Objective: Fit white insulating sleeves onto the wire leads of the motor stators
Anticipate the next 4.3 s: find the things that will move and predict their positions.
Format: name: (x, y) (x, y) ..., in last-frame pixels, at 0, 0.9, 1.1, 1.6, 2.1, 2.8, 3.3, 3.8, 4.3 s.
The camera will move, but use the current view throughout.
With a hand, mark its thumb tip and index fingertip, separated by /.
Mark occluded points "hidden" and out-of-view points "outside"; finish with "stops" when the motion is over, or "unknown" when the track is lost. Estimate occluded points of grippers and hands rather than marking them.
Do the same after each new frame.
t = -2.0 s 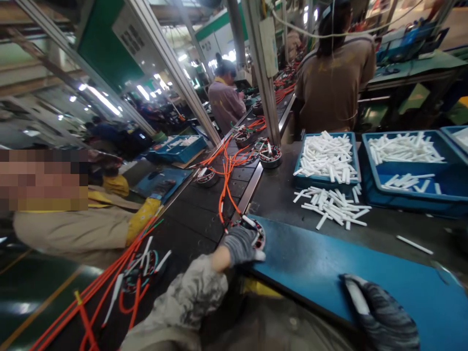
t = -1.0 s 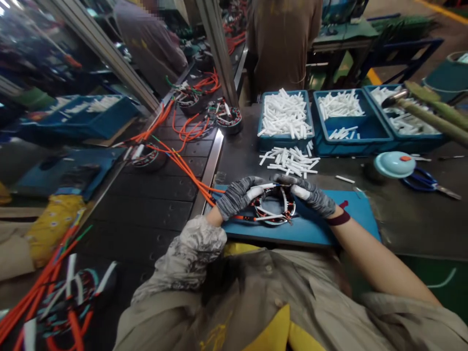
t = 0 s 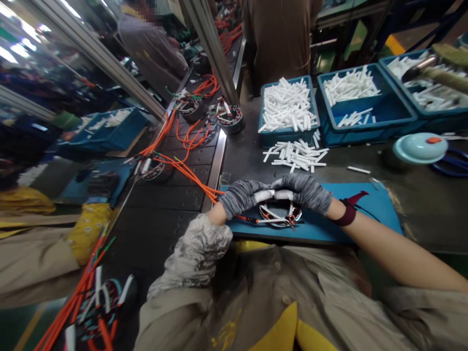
motor stator with orange leads: (279, 208) (276, 198) stops
white insulating sleeve: hidden (318, 167) (312, 178) (304, 191) (296, 191) (297, 198) (301, 197) (298, 196) (297, 198)
left hand: (270, 193)/(270, 192) (286, 223)/(279, 202) (286, 219)/(281, 192) (268, 206)/(273, 198) (273, 202)/(279, 198) (270, 203)/(276, 200) (270, 202)/(276, 198) (273, 202)/(278, 195) (275, 202)/(280, 194)
right hand: (276, 194)/(272, 190) (318, 167)/(320, 165) (319, 184)/(314, 175) (312, 196)/(306, 187) (292, 195)/(284, 193) (297, 203)/(290, 194) (296, 201)/(289, 190) (300, 201)/(290, 198) (301, 193)/(304, 209)

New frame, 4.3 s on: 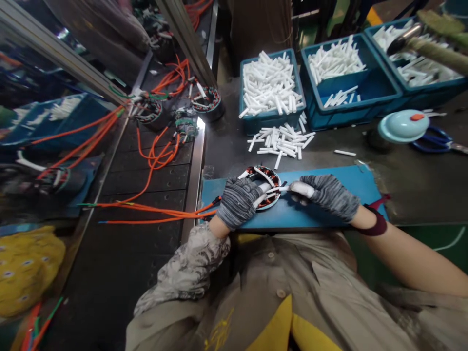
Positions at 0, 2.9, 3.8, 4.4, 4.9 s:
motor stator with orange leads: (261, 188) (245, 184) (246, 186) (259, 190) (257, 186)
blue-handled scissors: (439, 142) (256, 192) (263, 199) (344, 197) (410, 189)
white insulating sleeve: (286, 188) (311, 161) stops
left hand: (264, 193)/(268, 184) (252, 210)/(251, 186) (254, 215)/(255, 190) (262, 217)/(257, 198) (261, 200)/(258, 187)
right hand: (290, 183)/(294, 199) (275, 184)/(259, 201) (268, 184)/(274, 216) (323, 194)/(312, 197) (402, 160)/(404, 151)

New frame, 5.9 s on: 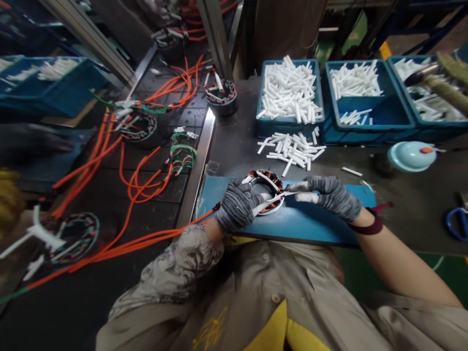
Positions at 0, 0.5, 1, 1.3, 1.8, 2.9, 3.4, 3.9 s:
white insulating sleeve: (294, 188) (287, 194) (291, 190) stops
white insulating sleeve: hidden hidden hidden (280, 158) (308, 208) (282, 222) (286, 217) (290, 212)
left hand: (265, 203)/(267, 197) (264, 201)/(263, 197) (252, 238)/(252, 212) (215, 243)/(220, 235) (263, 220)/(259, 213) (270, 230)/(271, 219) (270, 229)/(271, 223) (270, 215)/(274, 190)
right hand: (296, 200)/(288, 190) (289, 194)/(279, 188) (295, 180)/(286, 173) (283, 171)/(278, 169) (309, 211)/(306, 204) (288, 224)/(279, 217) unknown

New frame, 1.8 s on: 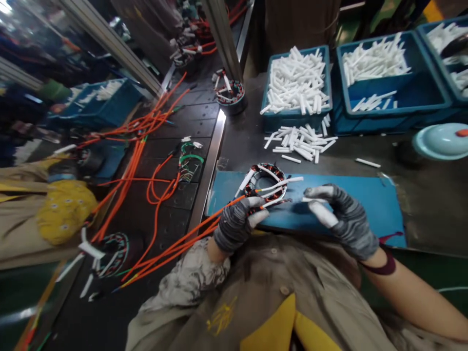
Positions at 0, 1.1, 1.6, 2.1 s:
white insulating sleeve: (312, 200) (288, 214) (292, 209) (296, 205)
left hand: (265, 209)/(261, 202) (275, 221)/(276, 211) (274, 220)/(276, 214) (276, 207)/(280, 183)
right hand: (310, 201)/(307, 194) (291, 215)/(283, 209) unknown

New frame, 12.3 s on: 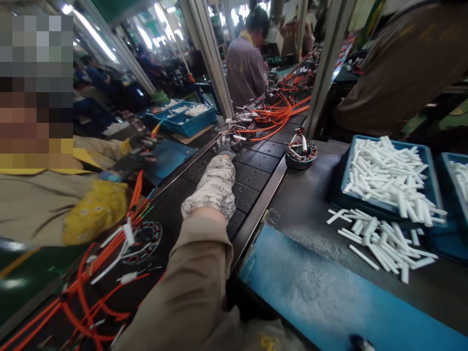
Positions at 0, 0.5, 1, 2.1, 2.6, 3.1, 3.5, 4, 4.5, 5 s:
motor stator with orange leads: (227, 143) (245, 179) (270, 227) (365, 322) (364, 326) (366, 328) (364, 331) (362, 325) (366, 327) (361, 324)

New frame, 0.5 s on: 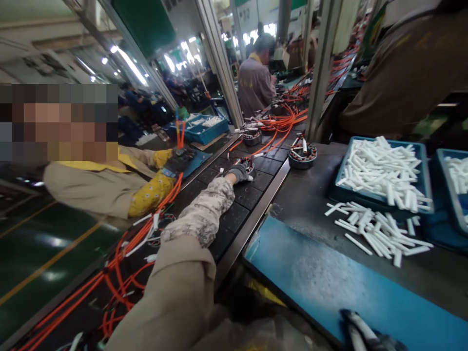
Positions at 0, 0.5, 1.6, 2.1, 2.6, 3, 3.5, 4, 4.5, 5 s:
motor stator with orange leads: (251, 176) (272, 216) (347, 288) (348, 292) (348, 292) (346, 295) (347, 294) (350, 295) (348, 295) (338, 259)

